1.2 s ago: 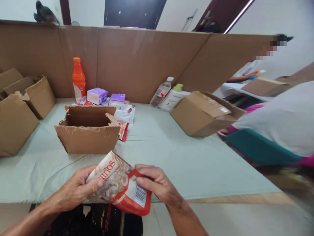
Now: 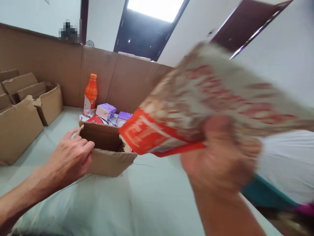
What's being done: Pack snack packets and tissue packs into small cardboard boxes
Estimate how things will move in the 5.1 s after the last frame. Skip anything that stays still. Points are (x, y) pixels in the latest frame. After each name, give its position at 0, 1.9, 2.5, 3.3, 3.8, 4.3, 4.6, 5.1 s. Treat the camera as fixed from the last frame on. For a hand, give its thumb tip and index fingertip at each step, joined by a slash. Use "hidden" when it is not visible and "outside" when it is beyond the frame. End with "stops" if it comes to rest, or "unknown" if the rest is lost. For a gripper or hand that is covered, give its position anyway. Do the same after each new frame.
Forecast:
small cardboard box with glossy tape: (105, 151) (103, 159) (105, 164) (97, 162) (101, 164) (100, 164) (103, 165) (105, 164)
red and beige squid snack pouch: (206, 108) (105, 171) (105, 171) (105, 171) (105, 171) (105, 171) (105, 171) hidden
red snack packet with food picture: hidden (147, 136) (101, 154) (97, 160) stops
white snack packet: (128, 131) (128, 131) (128, 131) (128, 131) (134, 142) (112, 147) (94, 151) (101, 155)
left hand: (87, 150)/(90, 154) (79, 171)/(81, 184) (79, 173)/(80, 181) (73, 180)/(82, 179) (77, 175)/(82, 180) (75, 178)/(82, 180) (74, 181)/(80, 183) (71, 180)/(86, 167)
right hand: (212, 116)/(189, 102) (151, 146)/(152, 144) (121, 156)/(117, 159) (141, 128)/(137, 126) (136, 143)/(137, 144) unknown

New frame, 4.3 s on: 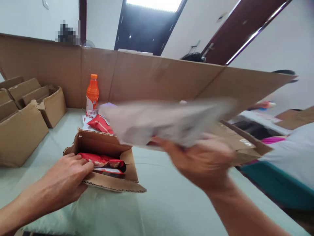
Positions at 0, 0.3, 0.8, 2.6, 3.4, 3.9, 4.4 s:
small cardboard box with glossy tape: (104, 164) (106, 165) (108, 164) (139, 174) outside (256, 184) (256, 184)
white snack packet: (116, 147) (97, 151) (104, 155) hidden hidden hidden hidden
small cardboard box with torn side flap: (21, 134) (21, 134) (21, 134) (21, 134) (21, 134) (21, 134) (11, 134)
left hand: (79, 178)/(86, 180) (78, 181)/(85, 183) (75, 181)/(88, 168) (121, 171)/(132, 158) (155, 194)/(164, 186) (139, 217)/(141, 203) (13, 122)/(6, 113)

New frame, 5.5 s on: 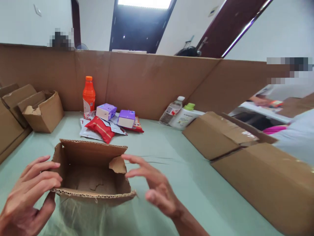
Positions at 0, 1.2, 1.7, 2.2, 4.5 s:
small cardboard box with torn side flap: (92, 174) hidden hidden (100, 168) hidden
purple tissue pack: (127, 118) (157, 168) (160, 172) (151, 143) (84, 167)
purple tissue pack: (106, 111) (106, 111) (106, 111) (106, 111) (134, 152)
right hand: (137, 189)/(123, 175) (172, 161)/(159, 162) (167, 186)/(167, 163) (149, 155)/(149, 123) (142, 149)/(139, 142)

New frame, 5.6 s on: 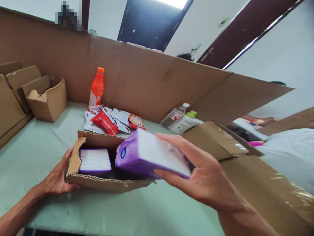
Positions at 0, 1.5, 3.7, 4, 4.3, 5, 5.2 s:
small cardboard box with torn side flap: (105, 164) (102, 167) (125, 164) (172, 159) (192, 139) (200, 133) (204, 137)
purple tissue pack: (152, 156) (87, 166) hidden hidden hidden hidden hidden
left hand: (79, 187)/(73, 146) (76, 190)/(71, 148) (100, 144)/(102, 140) (131, 154)/(128, 137) (120, 166)/(124, 156) (120, 167)/(123, 162) (120, 166)/(123, 162)
right hand: (153, 165)/(153, 137) (80, 176)/(75, 170) (143, 188)/(138, 164) (189, 171)/(187, 154) (201, 143)/(204, 136) (205, 136)/(211, 131) (194, 139)/(193, 133)

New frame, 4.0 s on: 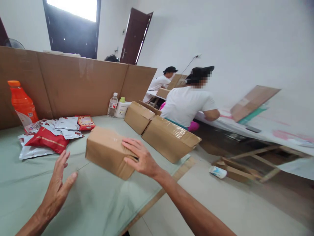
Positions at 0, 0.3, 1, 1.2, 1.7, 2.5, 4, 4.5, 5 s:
small cardboard box with torn side flap: (112, 153) (127, 125) (130, 119) (131, 123) stops
small cardboard box with ragged edges: outside outside outside outside outside outside outside outside (50, 225)
left hand: (74, 170)/(69, 153) (78, 184)/(79, 172) (78, 185)/(81, 178) (78, 185)/(81, 178) (79, 185)/(82, 177) (80, 184)/(82, 177) outside/(2, 185) outside outside
right hand: (125, 156)/(119, 143) (132, 127)/(132, 121) (133, 120)/(134, 115) (124, 127)/(123, 122) (82, 158)/(83, 149) (83, 159)/(83, 150) (91, 161)/(90, 155) (89, 158)/(88, 153) (90, 158)/(88, 153)

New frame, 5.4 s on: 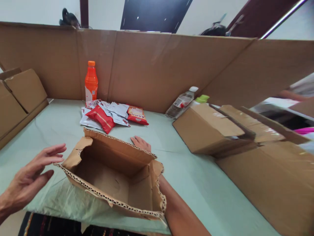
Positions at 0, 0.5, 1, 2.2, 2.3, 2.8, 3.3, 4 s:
small cardboard box with ragged edges: (115, 176) (123, 182) (126, 182) (125, 183) (127, 182) (122, 181) (124, 185) (123, 187)
left hand: (52, 167)/(64, 163) (97, 161)/(96, 124) (91, 137)/(103, 125) (80, 159)/(90, 161) (78, 158)/(92, 157) (70, 152)/(77, 149) (74, 154)/(76, 149) (75, 157)/(76, 153)

